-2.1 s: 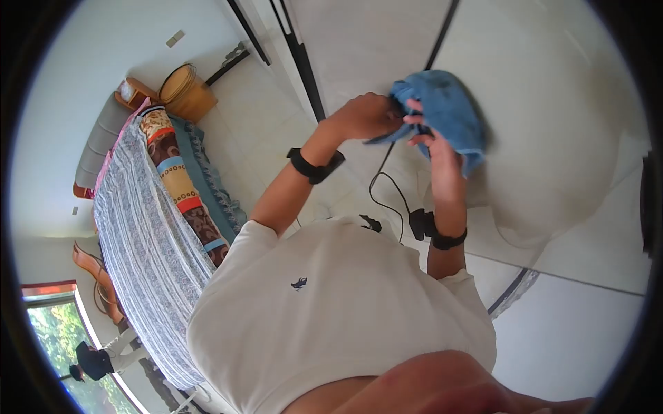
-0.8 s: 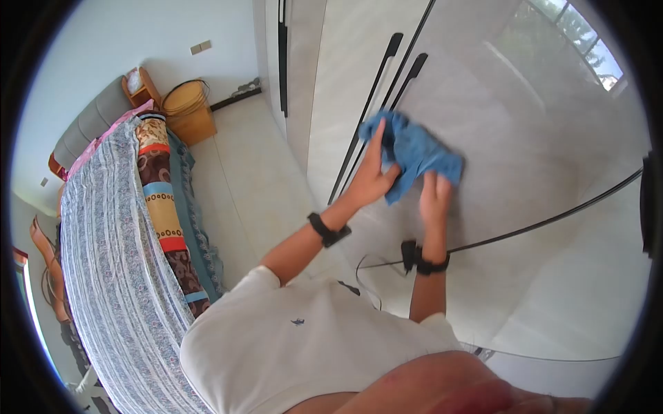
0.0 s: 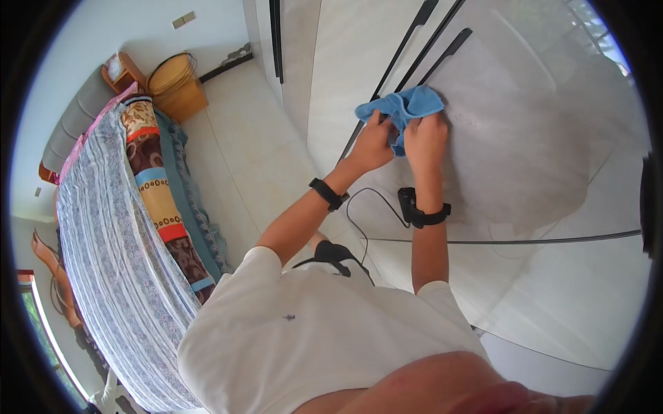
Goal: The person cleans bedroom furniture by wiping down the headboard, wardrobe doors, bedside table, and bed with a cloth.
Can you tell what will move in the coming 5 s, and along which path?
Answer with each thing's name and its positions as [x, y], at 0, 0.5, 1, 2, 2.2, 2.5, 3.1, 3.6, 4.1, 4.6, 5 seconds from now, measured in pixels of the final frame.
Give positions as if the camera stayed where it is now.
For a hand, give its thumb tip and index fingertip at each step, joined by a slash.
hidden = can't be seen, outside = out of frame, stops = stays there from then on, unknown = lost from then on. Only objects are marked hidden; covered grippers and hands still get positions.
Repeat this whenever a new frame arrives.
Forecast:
blue cleaning cloth: [406, 108] [427, 61] [387, 79] [388, 46] [388, 46] [368, 70] [355, 33] outside outside [335, 42] outside
left hand: [399, 138]/[400, 124] [431, 102]/[435, 79] [395, 70]/[392, 49] [401, 49]/[409, 32] [405, 43]/[412, 27] [386, 66]/[395, 57] [349, 35]/[354, 21] [331, 0]/outside outside [323, 51]/[321, 46] [328, 1]/outside
right hand: [420, 110]/[423, 100] [407, 74]/[433, 56] [373, 97]/[394, 78] [371, 66]/[383, 53] [369, 62]/[395, 47] [354, 82]/[362, 70] [333, 63]/[345, 39] [296, 44]/[313, 26] [318, 6]/outside [321, 36]/[327, 39] [332, 7]/[337, 11]

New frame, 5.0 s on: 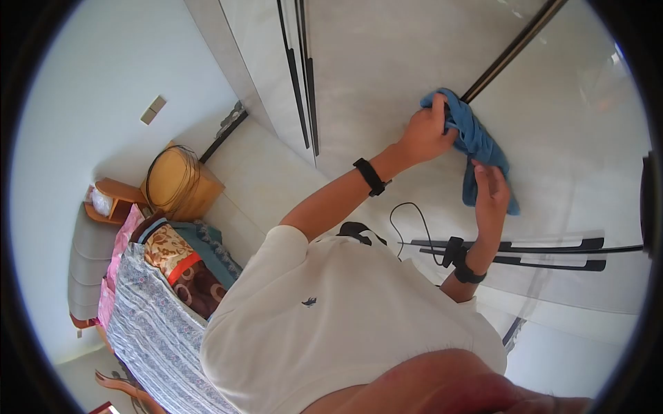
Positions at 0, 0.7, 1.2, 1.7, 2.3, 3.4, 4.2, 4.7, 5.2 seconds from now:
blue cleaning cloth: [472, 139] [385, 108] outside [295, 55] [309, 65] outside [285, 19] outside [291, 83]
left hand: [449, 128]/[444, 102] [372, 111]/[374, 98] outside [310, 4]/[289, 6] [300, 62]/[301, 52] outside [286, 17]/[278, 7] outside [283, 84]/[281, 79]
right hand: [479, 166]/[475, 160] [380, 118]/[381, 120] [310, 54]/[320, 27] [295, 106]/[295, 93] [303, 89]/[308, 71] [260, 36]/[279, 6] [271, 54]/[289, 32] [262, 29]/[283, 4] [284, 90]/[291, 82]

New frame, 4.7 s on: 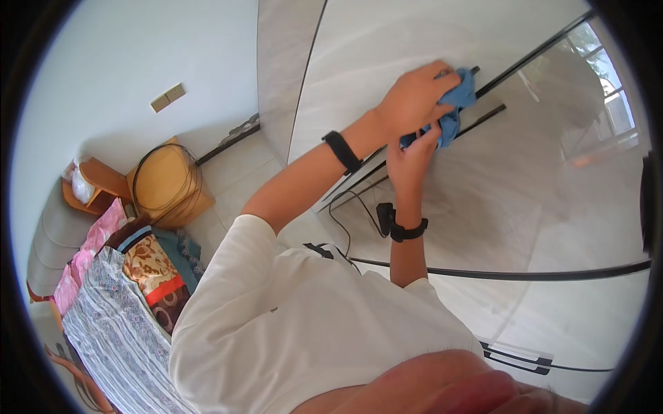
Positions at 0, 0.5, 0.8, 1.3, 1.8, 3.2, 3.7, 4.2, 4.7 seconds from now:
blue cleaning cloth: [452, 103] [359, 163] [352, 162] [240, 127] [127, 170] [77, 175] [79, 175] [82, 176] [89, 171]
left hand: [448, 105]/[454, 82] [350, 159]/[347, 150] [346, 153]/[344, 146] [238, 126]/[238, 125] [141, 175]/[128, 175] [69, 175]/[65, 179] [74, 173]/[71, 177] [75, 175]/[72, 176] [81, 174]/[76, 165]
right hand: [392, 124]/[430, 110] [349, 167]/[360, 162] [339, 167]/[353, 163] [243, 134]/[241, 132] [128, 173]/[129, 171] [78, 166]/[90, 162] [79, 170]/[84, 164] [84, 170]/[87, 167] [95, 181]/[96, 179]

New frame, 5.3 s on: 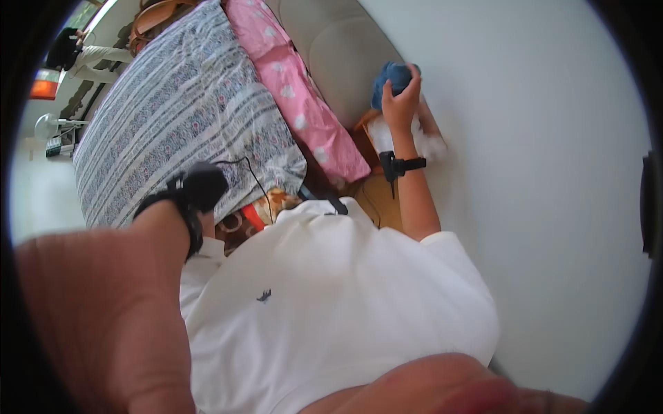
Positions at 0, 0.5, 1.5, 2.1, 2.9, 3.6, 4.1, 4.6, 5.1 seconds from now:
blue cleaning cloth: [393, 81] [371, 63] [372, 81] [363, 47] [376, 27] [366, 30] outside [372, 62] [357, 39]
right hand: [386, 80]/[404, 64] [364, 72]/[366, 51] [371, 87]/[377, 71] [357, 40]/[370, 28] [386, 64]/[391, 54] [386, 62]/[398, 50] [385, 61]/[394, 54] [385, 64]/[389, 52] [388, 61]/[387, 58]

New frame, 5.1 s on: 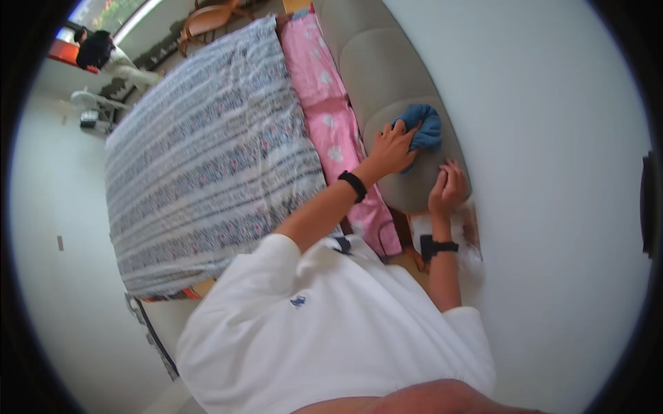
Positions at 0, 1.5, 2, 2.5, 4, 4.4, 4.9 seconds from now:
blue cleaning cloth: [418, 126] [385, 152] [454, 181] [418, 136] [431, 123] [421, 93] [426, 133]
left hand: [414, 154]/[419, 125] [376, 166]/[391, 152] [427, 194]/[450, 183] [402, 163]/[404, 143] [426, 132]/[419, 102] [411, 92]/[406, 70] [413, 140]/[412, 113]
right hand: [445, 164]/[444, 159] [405, 193]/[408, 182] [467, 191]/[485, 182] [452, 177]/[447, 171] [400, 124]/[420, 107] [399, 95]/[413, 90] [408, 157]/[430, 135]

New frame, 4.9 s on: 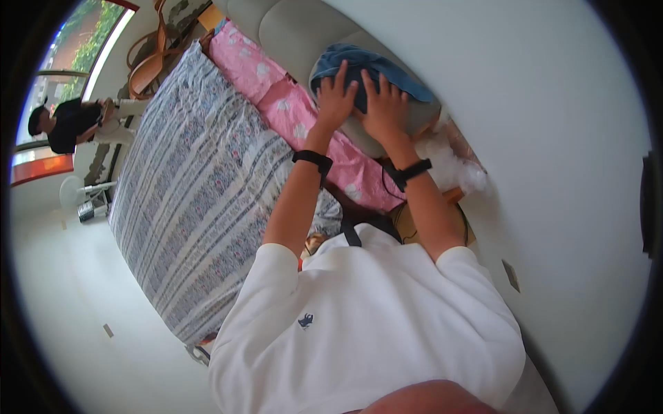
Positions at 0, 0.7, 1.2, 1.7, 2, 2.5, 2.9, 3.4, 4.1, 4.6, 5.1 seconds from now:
blue cleaning cloth: [365, 72] [378, 83] [375, 109] [337, 82] [335, 87] [328, 82] [343, 60] [334, 53] [356, 52] [346, 63] [346, 64]
left hand: [358, 85]/[343, 61] [370, 114]/[362, 77] [383, 132]/[346, 108] [350, 94]/[311, 75] [338, 93]/[317, 87] [325, 89]/[320, 86] [348, 75]/[331, 59] [349, 84]/[337, 57] [361, 77]/[346, 52] [347, 84]/[333, 60] [348, 81]/[347, 53]
right hand: [358, 103]/[366, 72] [369, 110]/[379, 78] [380, 134]/[388, 105] [353, 110]/[350, 77] [345, 103]/[346, 78] [357, 92]/[354, 69] [361, 90]/[358, 73] [356, 90]/[358, 65] [355, 94]/[363, 69] [354, 95]/[358, 67] [351, 99]/[358, 87]

